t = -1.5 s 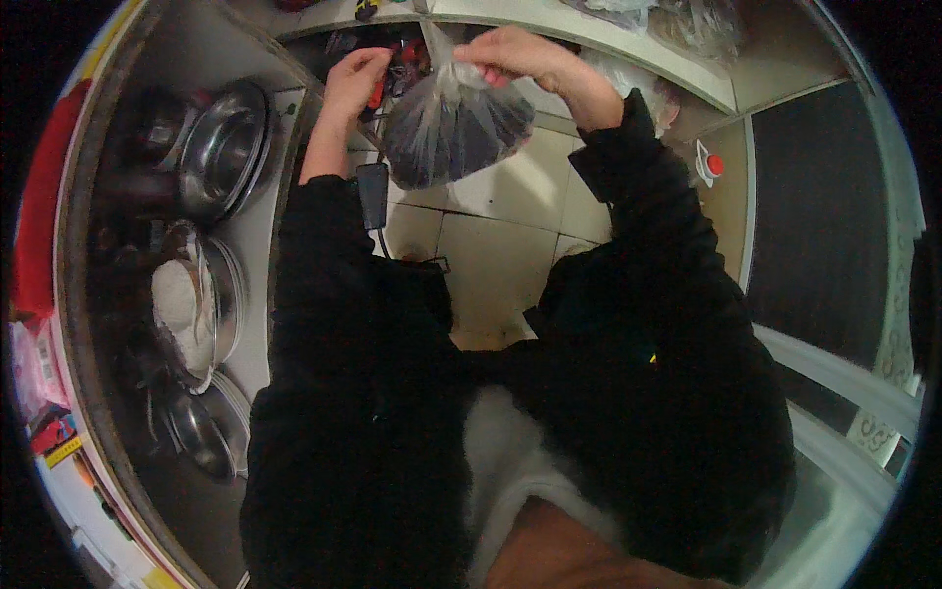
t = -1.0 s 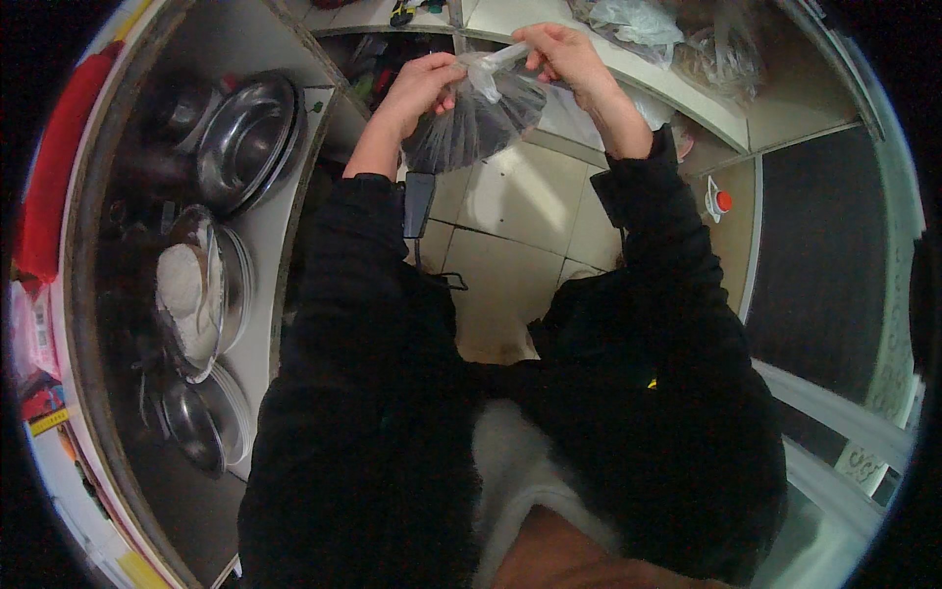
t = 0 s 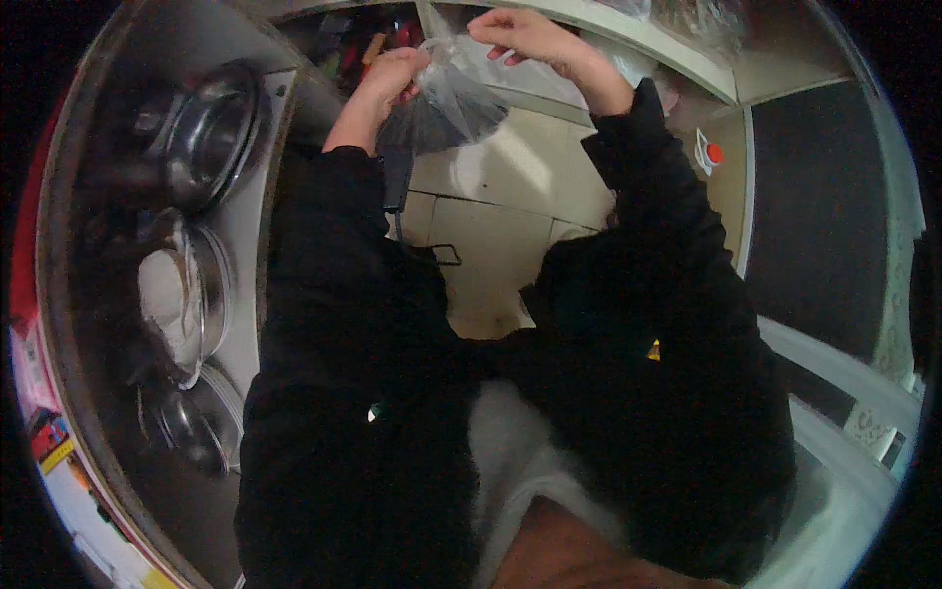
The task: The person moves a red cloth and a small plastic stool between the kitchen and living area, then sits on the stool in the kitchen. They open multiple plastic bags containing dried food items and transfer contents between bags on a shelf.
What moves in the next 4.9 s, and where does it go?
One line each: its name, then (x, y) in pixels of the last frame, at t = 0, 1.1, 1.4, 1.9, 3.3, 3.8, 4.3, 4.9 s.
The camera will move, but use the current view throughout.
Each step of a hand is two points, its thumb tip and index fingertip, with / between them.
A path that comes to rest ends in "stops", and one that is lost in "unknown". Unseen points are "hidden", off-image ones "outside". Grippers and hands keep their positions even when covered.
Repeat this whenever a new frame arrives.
clear bag of dark dried food: (446, 106) (442, 158) (440, 157) (438, 156) (461, 149) stops
small white bag of purplish food: outside outside outside outside outside outside (564, 19) (501, 8)
left hand: (430, 56)/(431, 62) (442, 101)/(442, 94) (433, 108)/(434, 100) (432, 112)/(434, 107) (442, 47)/(449, 45) (489, 35)/(491, 32) outside (442, 1)/outside
right hand: (471, 35)/(470, 31) (583, 341)/(576, 343) (586, 365)/(582, 364) (646, 348)/(643, 337) outside (604, 2)/outside outside outside

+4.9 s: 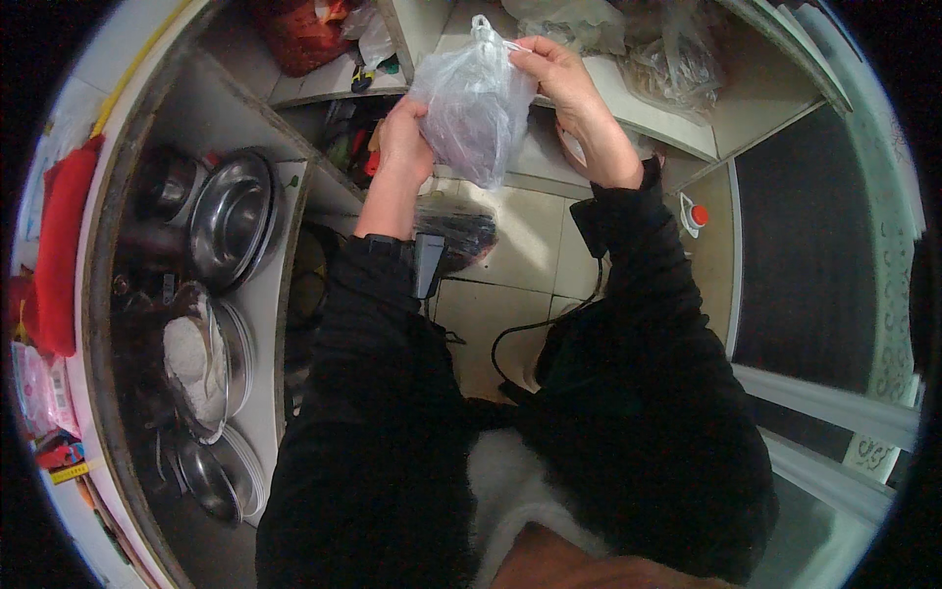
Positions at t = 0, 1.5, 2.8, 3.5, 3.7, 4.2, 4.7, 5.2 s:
small white bag of purplish food: (474, 112) (452, 162) (484, 213) (523, 226) stops
white bag of dried leaves: (571, 22) (554, 16) (531, 165) (507, 179) (489, 179) (493, 189) (479, 178) (493, 163)
left hand: (429, 98)/(437, 82) (424, 130)/(429, 131) (473, 164)/(472, 165) (491, 142)/(489, 135) (477, 137)/(471, 128) (477, 133)/(467, 130) (443, 120)/(451, 121) (446, 116)/(455, 119)
right hand: (507, 56)/(503, 52) (539, 53)/(553, 46) (525, 140)/(554, 148) (515, 110)/(513, 109) (488, 138)/(488, 132) (487, 129)/(487, 133) (497, 114)/(495, 121) (496, 126)/(485, 112)

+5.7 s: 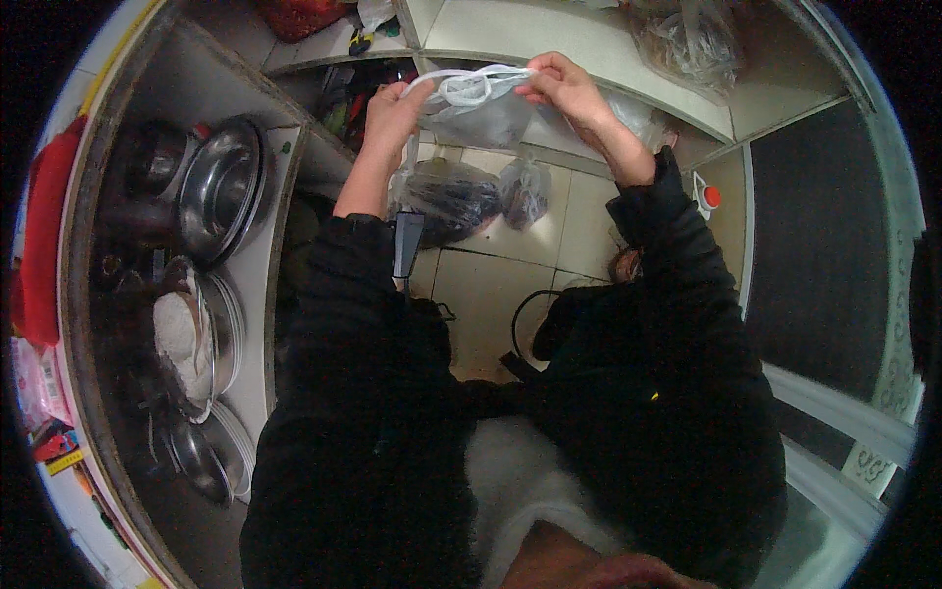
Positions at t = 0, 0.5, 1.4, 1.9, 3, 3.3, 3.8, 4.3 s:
white bag of dried leaves: (478, 110) (476, 140) (472, 158) (464, 180) (494, 205) (477, 217) (482, 207) (495, 211)
left hand: (430, 85)/(426, 103) (413, 84)/(429, 84) (410, 133)/(406, 77) (409, 186)/(404, 126) (459, 206)/(439, 166) (458, 209)/(440, 168) (447, 208)/(435, 169) (448, 208)/(434, 163)
right hand: (530, 72)/(527, 68) (508, 99)/(506, 105) (526, 105)/(520, 115) (509, 151)/(519, 155) (526, 172)/(528, 158) (491, 216)/(493, 215) (515, 209)/(516, 204) (497, 173)/(495, 169)

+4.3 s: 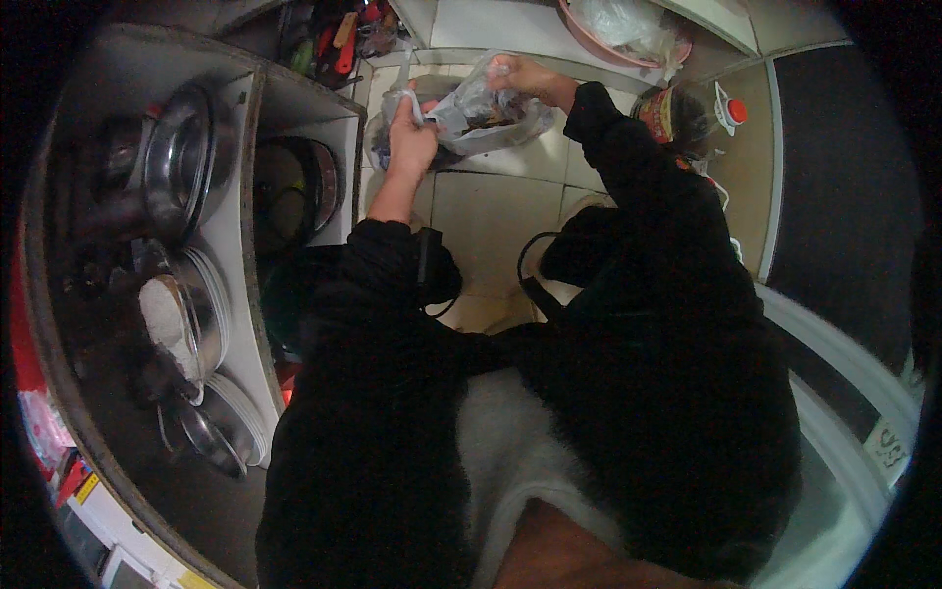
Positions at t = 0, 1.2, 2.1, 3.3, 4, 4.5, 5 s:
white bag of dried leaves: (489, 125) (479, 133) (472, 127) (481, 184) (477, 173) (465, 182) (465, 182)
clear bag of dried red chilies: hidden hidden hidden hidden hidden (471, 147) (458, 125)
left hand: (435, 127)/(413, 82) (438, 113)/(426, 90) (431, 107)/(429, 74) (441, 186)/(434, 159) (441, 184)/(418, 163) (463, 155)/(436, 139) (464, 139)/(447, 109)
right hand: (487, 84)/(484, 81) (477, 140)/(483, 134) (515, 104)/(509, 92) (508, 149)/(499, 138) (510, 168)/(512, 160) (495, 143)/(500, 141) (471, 79)/(457, 88)

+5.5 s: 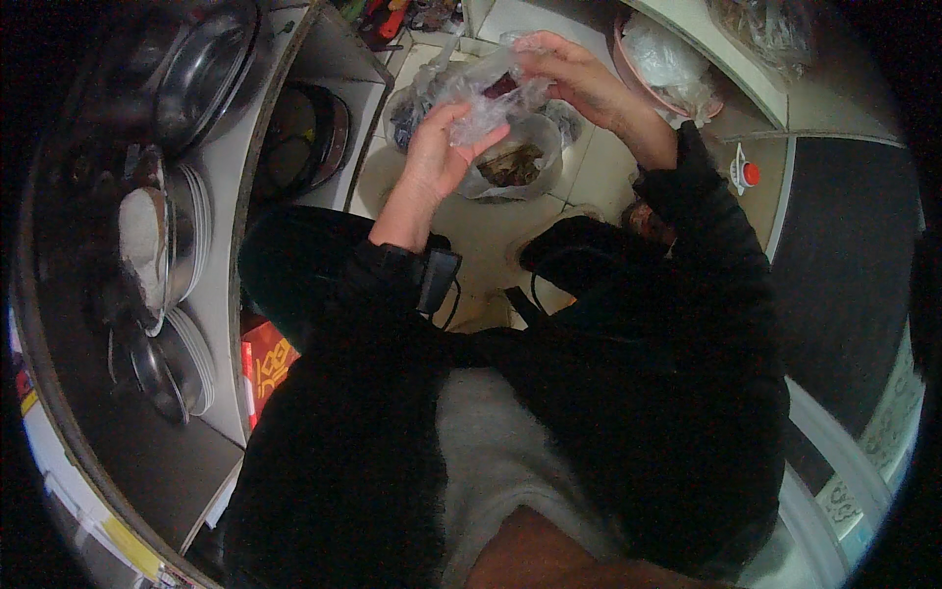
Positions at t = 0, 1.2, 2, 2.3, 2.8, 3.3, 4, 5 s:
clear bag of dried red chilies: (495, 96) (454, 71) (459, 75) (461, 77) (473, 91) (472, 74) (470, 67) (462, 72)
left hand: (465, 108)/(477, 86) (393, 59)/(451, 43) (426, 86)/(447, 35) (421, 68)/(462, 54) (480, 92)/(479, 76) (455, 80)/(455, 67) (411, 71)/(434, 62) (409, 73)/(430, 69)
right hand: (525, 65)/(514, 51) (522, 47)/(503, 28) (493, 86)/(487, 48) (491, 90)/(503, 58) (494, 75)/(500, 62) (509, 56)/(505, 58) (510, 62)/(503, 56) (511, 53)/(497, 47)

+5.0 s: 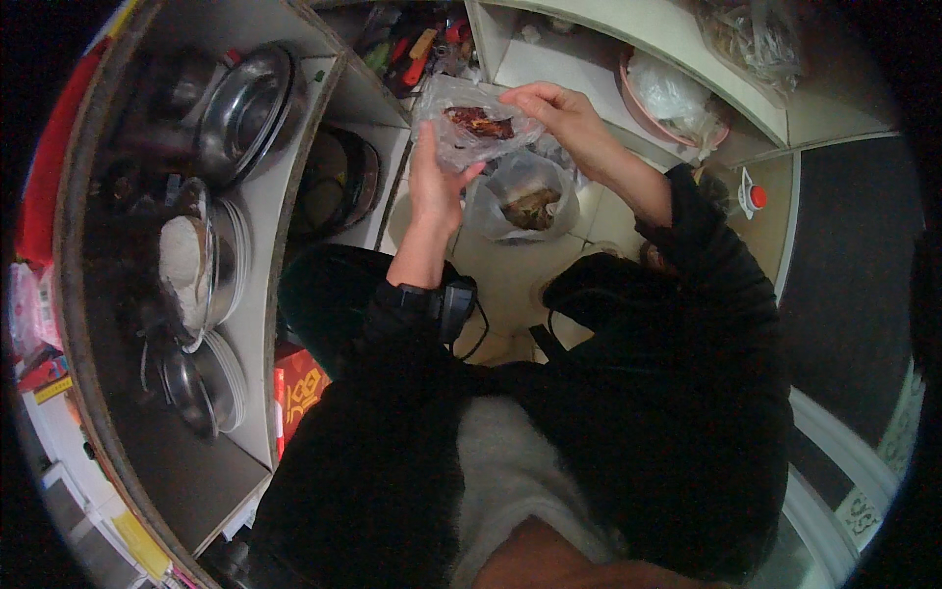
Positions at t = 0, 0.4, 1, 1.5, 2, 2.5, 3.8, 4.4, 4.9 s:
clear bag of dried red chilies: (477, 122) (484, 127) (497, 132) (498, 127) (509, 114) (509, 117) (509, 131) (516, 131) (531, 111)
left hand: (429, 124)/(448, 119) (418, 129)/(420, 118) (434, 134)/(428, 115) (433, 103)/(428, 100) (489, 80)/(488, 99) (480, 81)/(495, 79) (481, 94)/(508, 93) (499, 91)/(507, 100) (498, 97)/(494, 110)
right hand: (518, 102)/(507, 96) (545, 98)/(541, 93) (552, 89)/(554, 73) (546, 81)/(548, 78) (518, 92)/(518, 85) (533, 86)/(516, 69) (523, 91)/(497, 70) (516, 110)/(521, 114) (554, 60)/(553, 67)

